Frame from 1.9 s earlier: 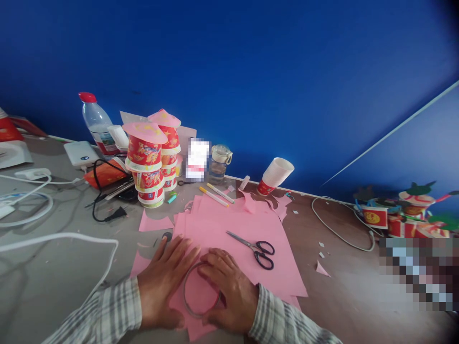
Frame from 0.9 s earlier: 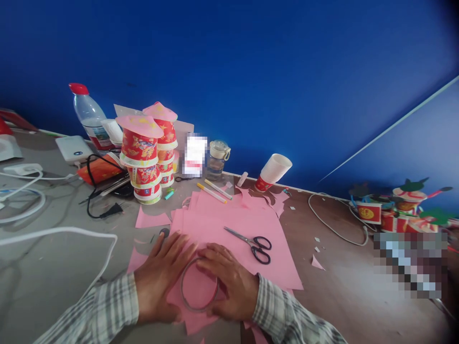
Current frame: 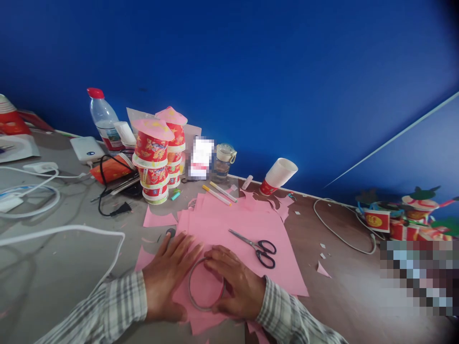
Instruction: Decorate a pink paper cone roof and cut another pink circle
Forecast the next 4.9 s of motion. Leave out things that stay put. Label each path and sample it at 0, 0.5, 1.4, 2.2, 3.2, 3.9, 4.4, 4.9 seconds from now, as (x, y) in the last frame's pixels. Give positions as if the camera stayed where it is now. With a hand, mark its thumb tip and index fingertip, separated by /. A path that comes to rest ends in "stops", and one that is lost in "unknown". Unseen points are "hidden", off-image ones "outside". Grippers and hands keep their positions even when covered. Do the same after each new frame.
left hand: (183, 318)/(201, 246) (183, 318)/(201, 246) (182, 319)/(201, 247) (182, 318)/(202, 246) (199, 308)/(211, 270) (189, 297)/(207, 248) (193, 310)/(211, 246) (193, 304)/(213, 250)
right hand: (209, 313)/(204, 263) (210, 312)/(204, 263) (210, 313)/(205, 265) (210, 312)/(204, 265) (211, 311)/(207, 278) (212, 313)/(209, 282) stops

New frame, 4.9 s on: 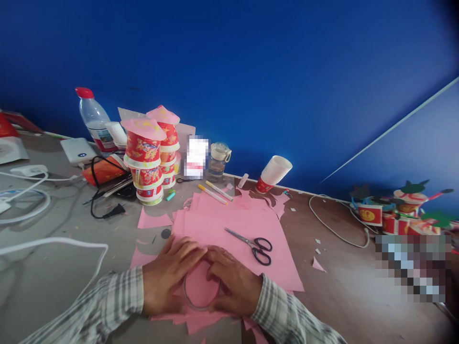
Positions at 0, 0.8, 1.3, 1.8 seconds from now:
left hand: (189, 304)/(208, 250) (188, 309)/(208, 250) (185, 313)/(208, 250) (183, 315)/(207, 249)

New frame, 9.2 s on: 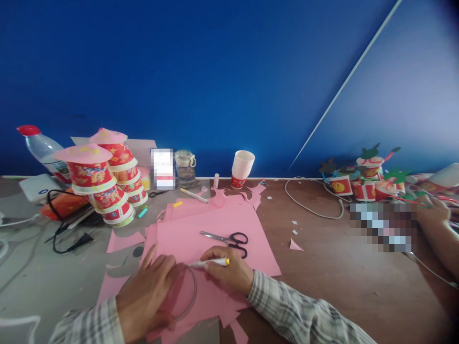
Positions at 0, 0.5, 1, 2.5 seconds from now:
white marker with yellow end: (209, 263) (218, 284) (216, 339) outside
right hand: (207, 267)/(202, 264) (215, 287)/(208, 283) outside/(200, 331) outside

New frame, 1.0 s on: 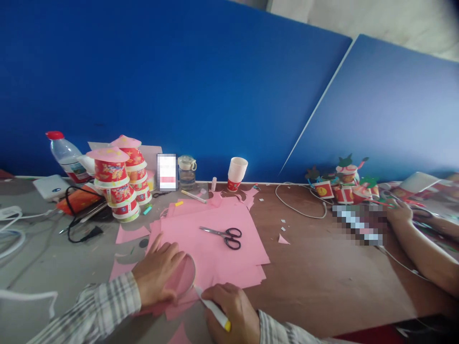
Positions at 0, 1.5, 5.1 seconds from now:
white marker with yellow end: (213, 309) outside (211, 236)
right hand: (206, 313)/(200, 303) outside (210, 236)/(210, 237)

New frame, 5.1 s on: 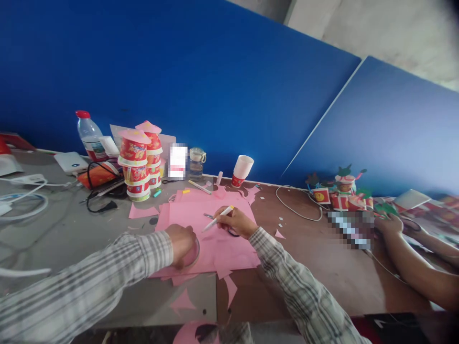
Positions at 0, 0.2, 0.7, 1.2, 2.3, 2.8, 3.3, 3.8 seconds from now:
thin round ring: hidden (184, 240) (185, 237) (178, 190) stops
white marker with yellow end: (217, 219) (227, 211) (226, 210) (225, 200) (206, 202) (189, 189) (183, 201) (185, 201)
right hand: (217, 218)/(216, 219) (228, 210)/(225, 210) (227, 208)/(225, 208) (227, 197)/(222, 197) (200, 218)/(199, 199) (187, 200)/(184, 194) (182, 201)/(180, 200) (185, 201)/(185, 200)

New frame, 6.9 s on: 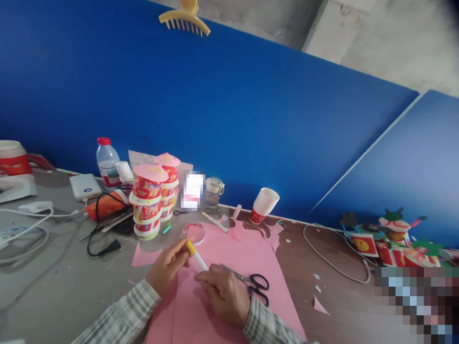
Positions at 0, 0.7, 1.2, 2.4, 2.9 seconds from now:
white marker with yellow end: (200, 261) (210, 226) stops
yellow marker cap: (191, 247) (203, 220) (200, 217) stops
left hand: (190, 254)/(193, 238) (187, 259)/(192, 256) (196, 308)/(196, 273) (191, 254)/(179, 235) unknown
right hand: (205, 282)/(192, 279) (213, 239)/(209, 234) (235, 289)/(227, 274) (256, 299)/(253, 282) (253, 295)/(246, 274)

